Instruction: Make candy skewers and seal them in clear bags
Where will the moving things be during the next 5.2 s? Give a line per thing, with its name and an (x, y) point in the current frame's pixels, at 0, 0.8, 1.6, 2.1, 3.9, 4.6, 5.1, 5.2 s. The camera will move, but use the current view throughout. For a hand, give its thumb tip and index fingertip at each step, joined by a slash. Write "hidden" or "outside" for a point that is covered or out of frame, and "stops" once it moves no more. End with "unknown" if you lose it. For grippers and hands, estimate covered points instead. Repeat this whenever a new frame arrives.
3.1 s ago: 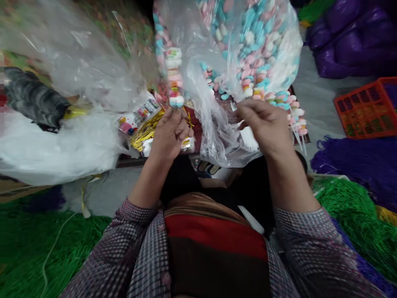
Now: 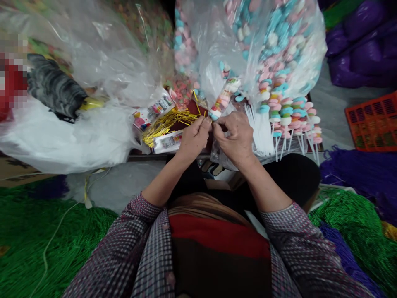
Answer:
candy skewer in clear printed bag: (223, 99) (214, 113) (209, 124) (220, 154) hidden hidden hidden hidden
gold twist tie: (206, 118) (226, 123) (216, 130) (222, 132) hidden hidden hidden hidden
clear printed candy bag: hidden hidden hidden hidden hidden (205, 136) (222, 149) (226, 153)
right hand: (214, 122)/(212, 128) (227, 124)/(222, 129) (216, 129)/(212, 132) (222, 132)/(218, 135) (349, 175)/(345, 171) (207, 129)/(208, 126) (233, 141)/(231, 149) (235, 145)/(230, 146)

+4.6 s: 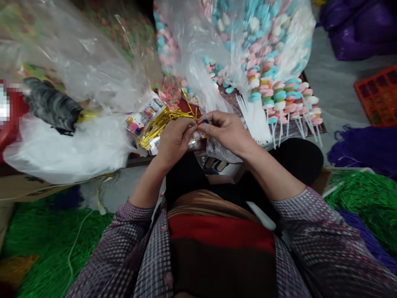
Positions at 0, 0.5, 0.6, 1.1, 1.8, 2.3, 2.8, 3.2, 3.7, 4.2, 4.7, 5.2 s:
clear printed candy bag: (196, 132) (214, 143) (218, 146) (217, 137) (200, 128) (190, 128) (197, 134) (202, 138) (202, 140) (206, 145) (210, 134) (208, 122)
pastel candy skewer: hidden hidden hidden hidden (271, 89) (270, 83) (240, 130) (243, 133) (241, 137) (232, 147) (229, 141) (231, 136)
left hand: (195, 128)/(193, 126) (213, 138)/(202, 150) (217, 141)/(204, 151) (208, 126)/(201, 142) (193, 124)/(194, 130) (188, 122)/(182, 132) unknown
right hand: (197, 125)/(198, 122) (221, 134)/(224, 142) (224, 137)/(222, 139) (237, 117)/(239, 138) (253, 101)/(254, 106) (279, 102)/(273, 110) (275, 130)/(269, 132) (274, 131)/(270, 133) (273, 140)/(265, 143) (258, 150)/(253, 152) (252, 150)/(247, 149) (255, 147)/(248, 147)

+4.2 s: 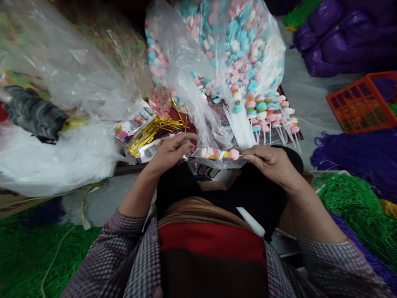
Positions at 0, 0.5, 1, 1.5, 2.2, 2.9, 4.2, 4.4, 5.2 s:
clear printed candy bag: (194, 152) (195, 142) (194, 132) (192, 131) (184, 124) (182, 124) (200, 122) (199, 121) (225, 133)
pastel candy skewer: (220, 154) (216, 148) (218, 144) (211, 142) (201, 137) (198, 135) (206, 134) (203, 132) (221, 143)
left hand: (194, 145)/(199, 143) (192, 149)/(200, 131) (207, 136)/(207, 136) (203, 135)/(211, 132) (205, 130)/(205, 127) (175, 118)/(190, 117) (223, 152)/(219, 132) (216, 147)/(216, 136) (220, 154)/(222, 145)
right hand: (243, 157)/(239, 159) (237, 157)/(233, 156) (240, 154)/(235, 154) (229, 154)/(224, 156) (223, 157)/(217, 160) (224, 160)/(214, 160) (214, 158)/(213, 168) (231, 150)/(224, 148) (223, 149)/(223, 154)

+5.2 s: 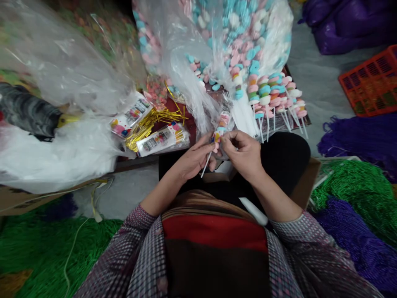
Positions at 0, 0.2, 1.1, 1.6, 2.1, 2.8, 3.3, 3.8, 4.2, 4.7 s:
clear printed candy bag: (224, 122) (227, 119) (221, 109) (228, 109) (225, 105) (228, 113) (239, 110) (216, 104) (200, 103) (198, 105)
pastel candy skewer: (220, 132) (223, 130) (217, 122) (223, 121) (220, 122) (222, 123) (229, 117) (213, 112) (204, 112) (204, 112)
left hand: (220, 144)/(222, 135) (221, 145)/(219, 149) (217, 140)/(217, 134) (215, 140)/(219, 141) (218, 140)/(217, 144) (213, 136)/(215, 130) (215, 136)/(219, 120) (209, 125)/(206, 122) (208, 127)/(204, 126) (210, 133)/(210, 137)
right hand: (222, 138)/(223, 144) (224, 138)/(223, 143) (226, 139)/(224, 136) (222, 139)/(218, 137) (219, 138)/(217, 137) (217, 144)/(214, 146) (220, 141)/(216, 142) (216, 135)/(216, 135) (210, 139)/(205, 141) (216, 140)/(208, 126)

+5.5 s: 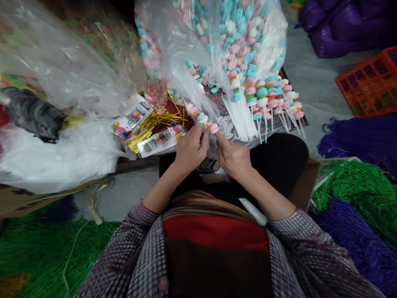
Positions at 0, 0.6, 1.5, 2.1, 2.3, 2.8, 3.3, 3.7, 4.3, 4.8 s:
clear printed candy bag: (195, 113) (193, 123) (190, 118) (185, 123) (184, 122) (190, 125) (205, 119) (219, 122) (214, 120) (213, 122)
pastel candy skewer: (202, 119) (199, 126) (198, 123) (196, 130) (196, 132) (199, 134) (207, 126) (214, 129) stops
left hand: (206, 133)/(206, 136) (204, 135)/(202, 139) (202, 136)/(200, 140) (191, 116)/(198, 120) (195, 118)/(200, 123) (194, 122)/(203, 125) (216, 140)/(214, 126) (214, 137)/(216, 128) (210, 139)/(207, 134) (211, 137)/(210, 136)
right hand: (218, 144)/(211, 129) (213, 137)/(206, 131) (215, 135)/(205, 128) (208, 143)/(205, 134) (203, 141)/(205, 143) (210, 137)/(203, 136) (218, 134)/(214, 135) (214, 140)/(214, 144) (214, 138)/(211, 135) (214, 136)/(214, 138)

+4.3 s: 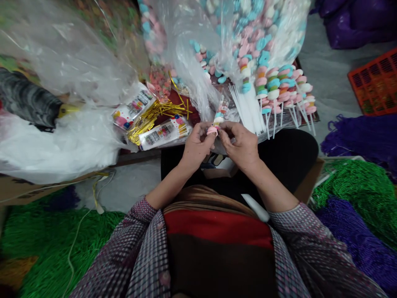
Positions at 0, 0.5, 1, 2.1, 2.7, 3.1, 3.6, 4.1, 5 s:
clear printed candy bag: (220, 112) (219, 114) (212, 108) (194, 116) (196, 102) (186, 107) (191, 85) (182, 107) (195, 125)
pastel candy skewer: (218, 121) (218, 122) (212, 115) (199, 120) (201, 108) (193, 112) (197, 97) (189, 114) (199, 128)
left hand: (215, 132)/(213, 127) (216, 130)/(215, 129) (216, 136)/(216, 125) (206, 131)/(204, 134) (195, 114)/(204, 122) (188, 101)/(201, 100) (217, 117)/(220, 113) (165, 84)/(185, 91) unknown
right hand: (220, 131)/(216, 128) (220, 129)/(219, 131) (214, 131)/(217, 128) (216, 134)/(204, 130) (217, 127)/(210, 122) (216, 136)/(213, 132) (217, 131)/(213, 143) (215, 140)/(207, 137) (198, 132)/(203, 144)

